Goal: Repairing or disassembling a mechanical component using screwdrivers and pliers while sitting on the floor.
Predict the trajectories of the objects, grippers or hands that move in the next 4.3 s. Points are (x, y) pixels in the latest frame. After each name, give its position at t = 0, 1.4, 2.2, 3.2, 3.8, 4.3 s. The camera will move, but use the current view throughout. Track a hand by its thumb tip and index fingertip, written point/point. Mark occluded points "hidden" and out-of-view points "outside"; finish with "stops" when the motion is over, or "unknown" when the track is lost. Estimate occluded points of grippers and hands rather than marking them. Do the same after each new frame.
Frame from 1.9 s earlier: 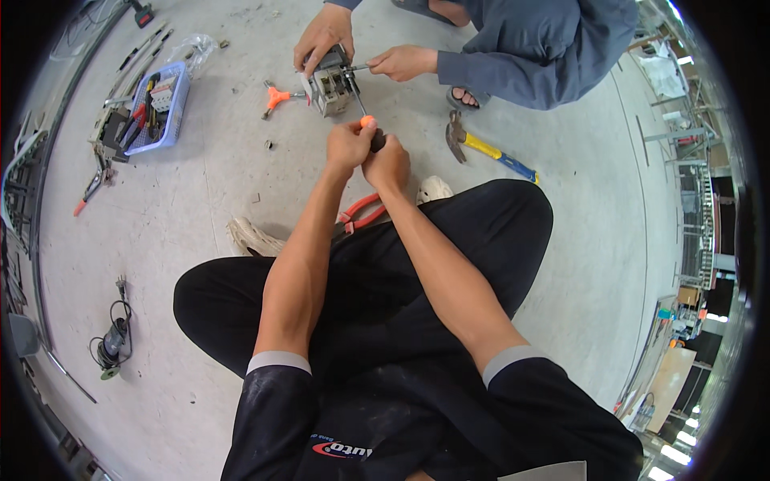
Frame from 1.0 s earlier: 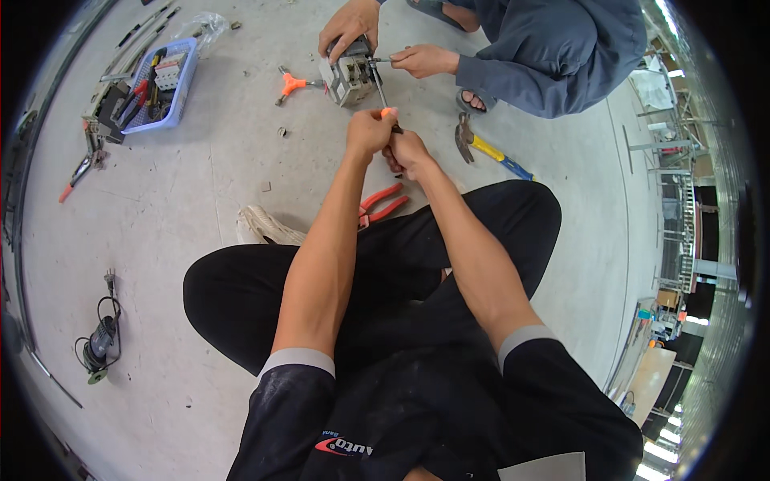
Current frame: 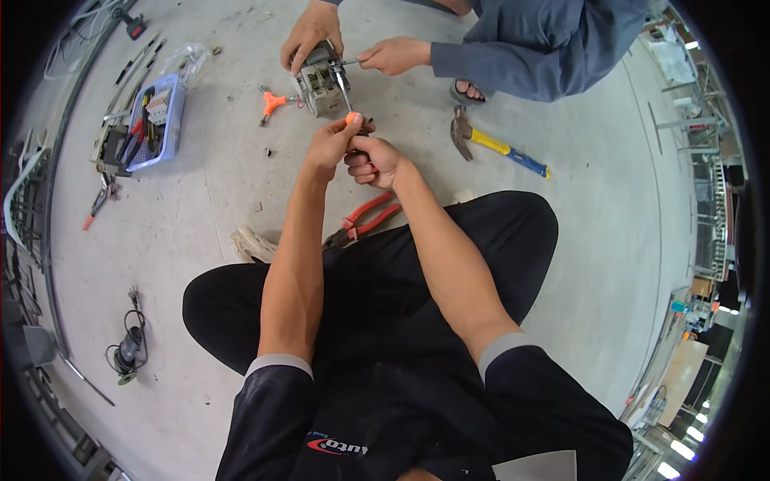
right hand: (354, 138)/(359, 154) (342, 144)/(346, 157) (347, 144)/(347, 156) (351, 142)/(350, 153) (355, 139)/(354, 154) (361, 139)/(369, 140)

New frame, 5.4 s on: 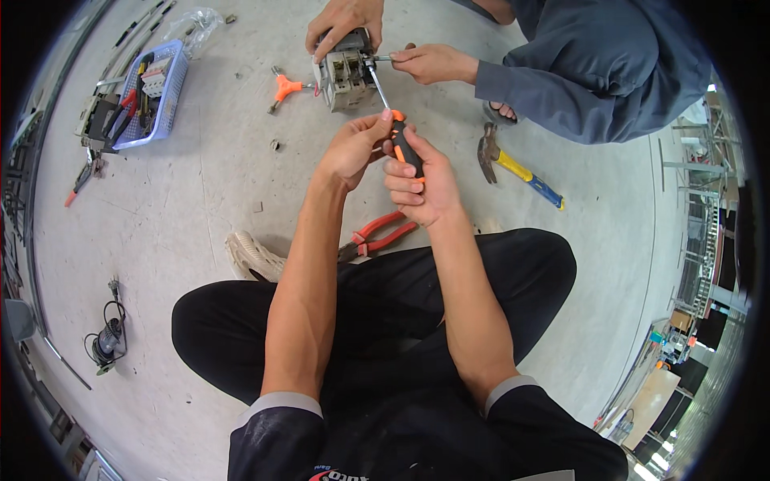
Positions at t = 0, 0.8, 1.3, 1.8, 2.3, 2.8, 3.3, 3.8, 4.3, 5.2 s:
orange and black screwdriver: (396, 121) (389, 128) (393, 121) (389, 129) (381, 123) (394, 132) (386, 124) (380, 118) (432, 198) (462, 208)
left hand: (387, 109)/(405, 124) (389, 112)/(402, 127) (390, 112)/(400, 127) (384, 117)/(392, 127) (395, 117)/(392, 137) (397, 120)/(398, 132) (391, 112)/(388, 126) (390, 111)/(373, 124) (317, 150)/(281, 154) (324, 209)/(308, 191)
right hand: (416, 133)/(399, 149) (402, 137)/(380, 156) (408, 129)/(389, 148) (390, 137)/(385, 151) (370, 153)/(375, 165) (385, 144)/(399, 151) (377, 135)/(392, 148) (375, 134)/(385, 150) (454, 214)/(466, 197) (470, 213)/(470, 196)

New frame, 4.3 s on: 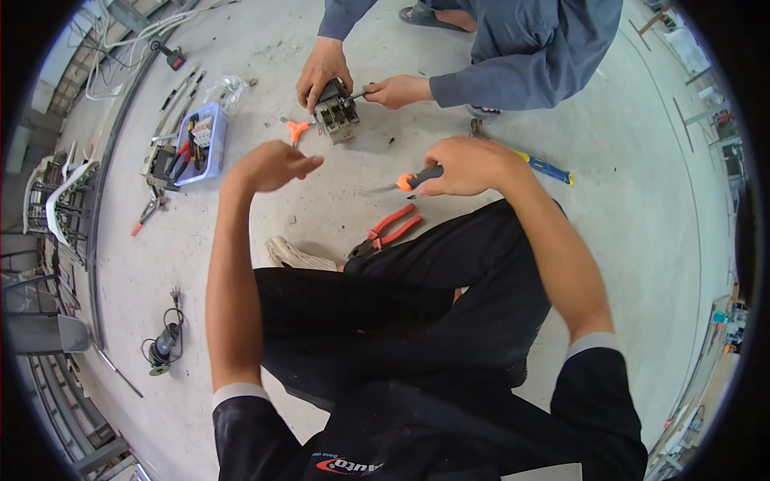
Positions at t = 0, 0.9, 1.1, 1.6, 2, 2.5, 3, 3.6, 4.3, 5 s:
orange and black screwdriver: (408, 182) (434, 184) (432, 180) (433, 178) (433, 177) (432, 178) (436, 176) (441, 173) (402, 224) (405, 229)
left hand: (318, 163)/(298, 173) (341, 214)/(331, 205) (341, 216)/(331, 207) (342, 217)/(334, 207) (342, 223)/(340, 226) (342, 221)/(333, 214) (344, 219)/(334, 212) (345, 216)/(339, 207) (336, 224)/(329, 214) (347, 220)/(339, 210)

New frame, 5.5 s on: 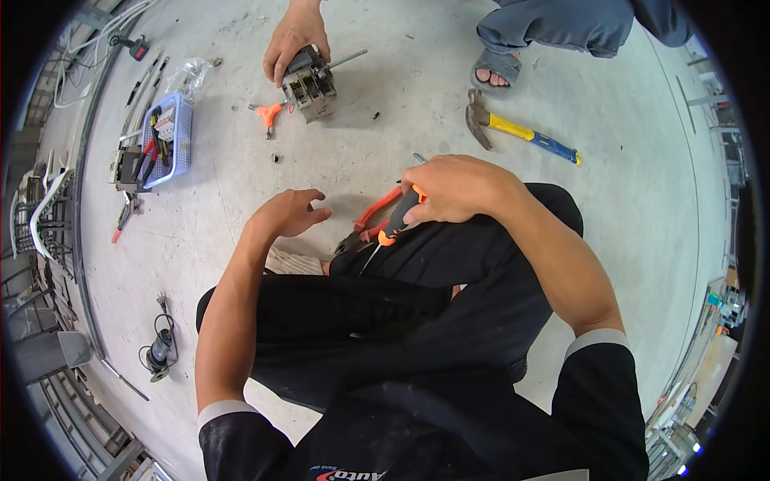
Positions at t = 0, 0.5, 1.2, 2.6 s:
orange and black screwdriver: (390, 233) (398, 239) (400, 221) (403, 217)
right hand: (414, 222)/(418, 195) (424, 233)/(418, 204) (428, 223)/(437, 200) (415, 206)/(421, 191)

